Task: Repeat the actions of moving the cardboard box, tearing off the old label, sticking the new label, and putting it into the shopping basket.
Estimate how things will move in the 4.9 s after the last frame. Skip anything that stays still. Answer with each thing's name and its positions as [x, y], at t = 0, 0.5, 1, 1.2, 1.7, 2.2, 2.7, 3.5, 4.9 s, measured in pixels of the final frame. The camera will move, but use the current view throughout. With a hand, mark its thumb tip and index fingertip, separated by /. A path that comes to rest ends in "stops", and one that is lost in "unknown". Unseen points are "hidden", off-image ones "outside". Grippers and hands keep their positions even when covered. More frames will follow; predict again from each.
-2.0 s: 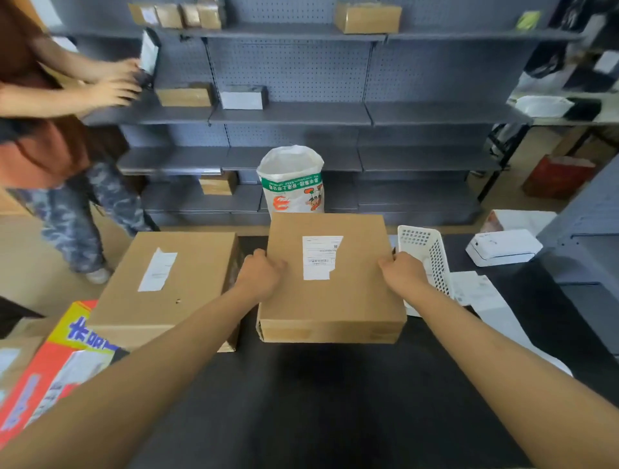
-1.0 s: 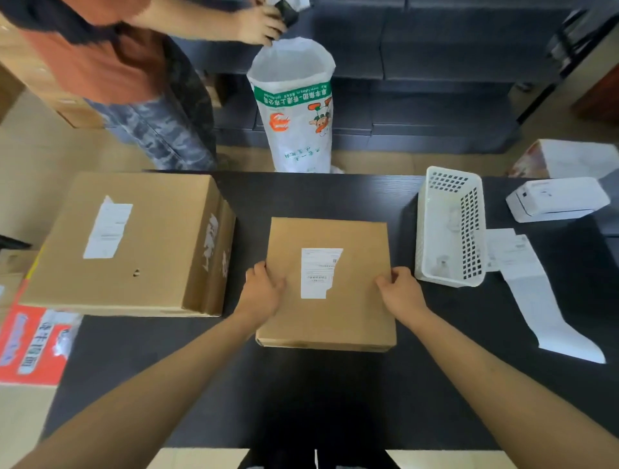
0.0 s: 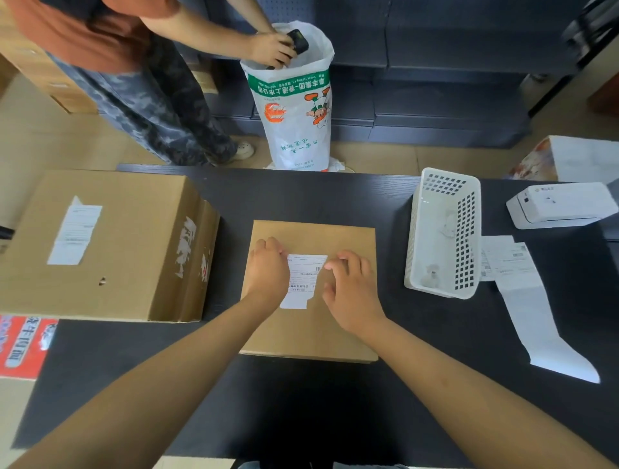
torn white shipping label: [303, 280] [303, 280] [299, 286] [299, 286] [299, 285] [297, 286] [299, 290] [319, 305] hidden
left hand: [274, 254]/[279, 251] [268, 260]/[268, 255] [262, 272]/[243, 252] [261, 272]/[243, 251] [261, 270]/[243, 251] [259, 270]/[240, 249] [258, 271]/[252, 246] [265, 271]/[259, 247] [322, 274]/[327, 248]
right hand: [329, 283]/[327, 266] [329, 272]/[326, 262] [283, 253]/[283, 251] [292, 255]/[285, 257] [299, 255]/[286, 256] [298, 259]/[287, 259] [313, 273]/[307, 272] [347, 305]/[343, 304] [480, 249]/[473, 262]

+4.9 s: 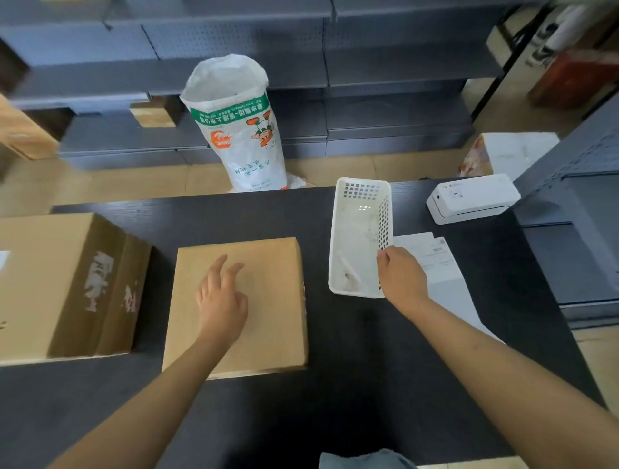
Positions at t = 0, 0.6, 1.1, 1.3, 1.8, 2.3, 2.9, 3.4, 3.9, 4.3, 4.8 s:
square white shipping label: [434, 259] [434, 259] [434, 259] [434, 259] [434, 259] [434, 259] [443, 262] [440, 260] [452, 268] stops
long white backing paper strip: [452, 295] [452, 295] [452, 295] [452, 295] [452, 295] [456, 323] [468, 313] [469, 307] [479, 312] [484, 316] [473, 313]
left hand: [235, 290]/[240, 265] [305, 263]/[314, 239] [392, 250]/[387, 227] [422, 246]/[416, 224] [436, 261]/[430, 248] [458, 282]/[451, 261] [470, 273]/[455, 268] [465, 275]/[453, 259] [472, 274]/[458, 270] [471, 276]/[456, 284] [452, 265]/[446, 273]
right hand: [385, 249]/[384, 262] [422, 262]/[420, 270] [459, 253]/[455, 243] [479, 254]/[472, 244] [481, 275]/[476, 263] [456, 290]/[456, 279] [472, 286]/[465, 271] [476, 288]/[460, 282] [474, 283]/[467, 280] [479, 286]/[472, 285] [481, 301]/[475, 299]

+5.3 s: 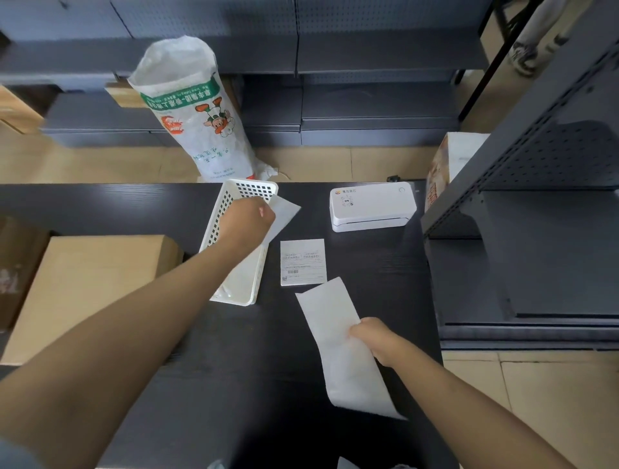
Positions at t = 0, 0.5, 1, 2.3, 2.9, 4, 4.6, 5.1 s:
square white shipping label: [280, 216] [311, 246] [300, 245] [93, 285] [101, 290] [89, 292] stops
left hand: [263, 205]/[262, 218] [299, 234]/[296, 238] [254, 289]/[259, 272] outside/[12, 262] [10, 271]/[27, 261] [71, 306]/[67, 273] [67, 299]/[63, 265] [70, 297]/[70, 263]
right hand: [351, 336]/[346, 333] [339, 241]/[327, 265] [307, 249]/[314, 245] [86, 279]/[94, 277] [99, 281]/[111, 278] [89, 300]/[98, 268] [101, 296]/[108, 264] [111, 292]/[127, 262]

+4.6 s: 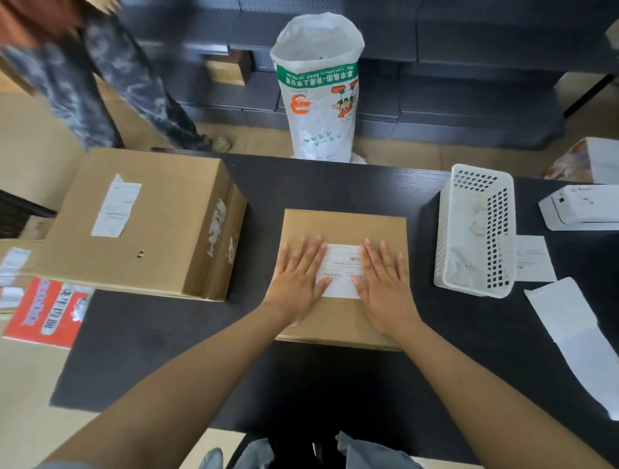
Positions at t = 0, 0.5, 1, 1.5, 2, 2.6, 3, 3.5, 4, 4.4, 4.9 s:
flat brown cardboard box: [342, 278] [342, 278] [342, 278] [342, 284] [342, 282] [343, 253] [373, 218] [599, 370] outside outside outside
square white shipping label: [339, 271] [344, 272] [344, 272] [344, 272] [344, 271] [348, 238] [382, 196] outside outside outside outside
left hand: [327, 275]/[320, 240] [330, 273]/[324, 238] [304, 252]/[302, 231] [273, 264]/[262, 276] [288, 280]/[276, 274] [285, 242]/[284, 244] [304, 194]/[302, 201] [535, 316]/[511, 297] outside outside outside
right hand: [358, 275]/[368, 243] [375, 272]/[385, 243] [394, 271]/[386, 256] [395, 286]/[414, 277] [390, 288]/[404, 283] [398, 260]/[403, 261] [446, 226]/[444, 230] outside outside outside outside

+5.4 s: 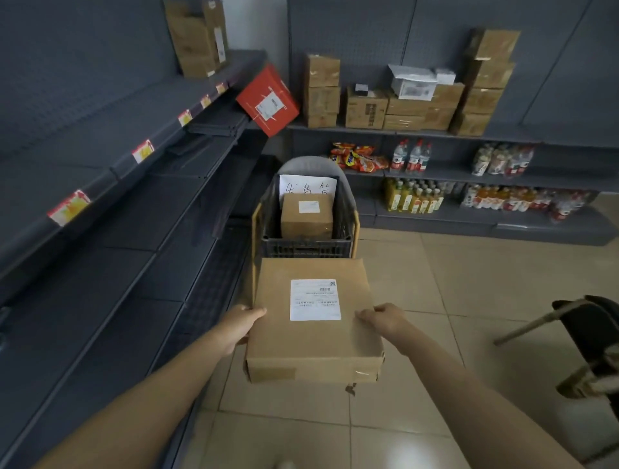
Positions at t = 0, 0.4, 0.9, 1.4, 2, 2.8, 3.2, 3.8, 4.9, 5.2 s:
flat brown cardboard box: [313, 317] [315, 267] [309, 235] [314, 233] [313, 242] [310, 227] [308, 227] [308, 227] hidden hidden
square white shipping label: [315, 300] [310, 220] [308, 179] [309, 174] [308, 186] [306, 167] [307, 159] hidden hidden hidden
left hand: [266, 308]/[264, 314] [274, 232]/[274, 239] [280, 189]/[281, 195] [286, 181]/[283, 189] [289, 191]/[288, 193] [286, 172]/[283, 172] [277, 129]/[274, 126] [220, 156]/[209, 154] unknown
right hand: [356, 310]/[365, 315] [344, 234]/[350, 242] [333, 192]/[340, 199] [331, 184]/[336, 191] [329, 192]/[333, 199] [331, 173]/[327, 173] [318, 130]/[316, 126] [258, 144]/[252, 141] unknown

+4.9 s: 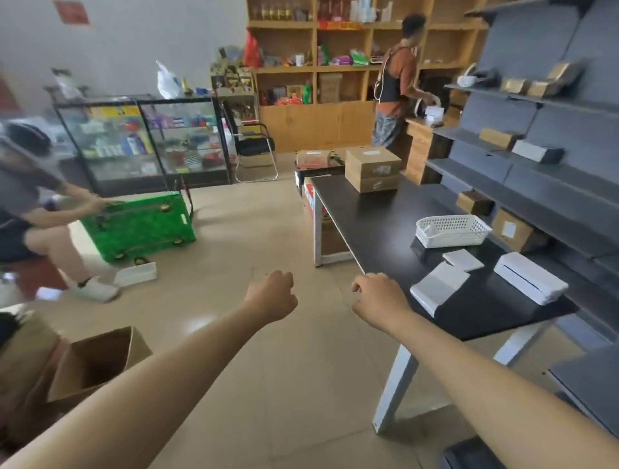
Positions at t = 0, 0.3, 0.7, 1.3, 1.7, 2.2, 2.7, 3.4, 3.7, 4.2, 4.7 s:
brown cardboard box with small hole: [372, 161] [372, 161] [372, 161] [372, 161] [372, 161] [372, 161] [372, 161] [371, 162] [372, 167] [379, 161] [391, 170]
left hand: [292, 291]/[289, 281] [280, 256]/[277, 250] [264, 229]/[261, 225] [262, 182]/[260, 181] [277, 161]/[276, 161] [290, 147]/[289, 147] [337, 142]/[339, 142] [364, 146]/[366, 147] [366, 149]/[367, 154] [374, 145]/[374, 147] [387, 151]/[386, 153]
right hand: [358, 297]/[353, 286] [335, 248]/[333, 244] [309, 223]/[307, 222] [299, 177]/[298, 178] [306, 161]/[307, 160] [310, 149]/[311, 148] [345, 143]/[347, 144] [381, 155]/[387, 157] [378, 161]/[381, 168] [386, 156]/[387, 160] [399, 164]/[402, 170]

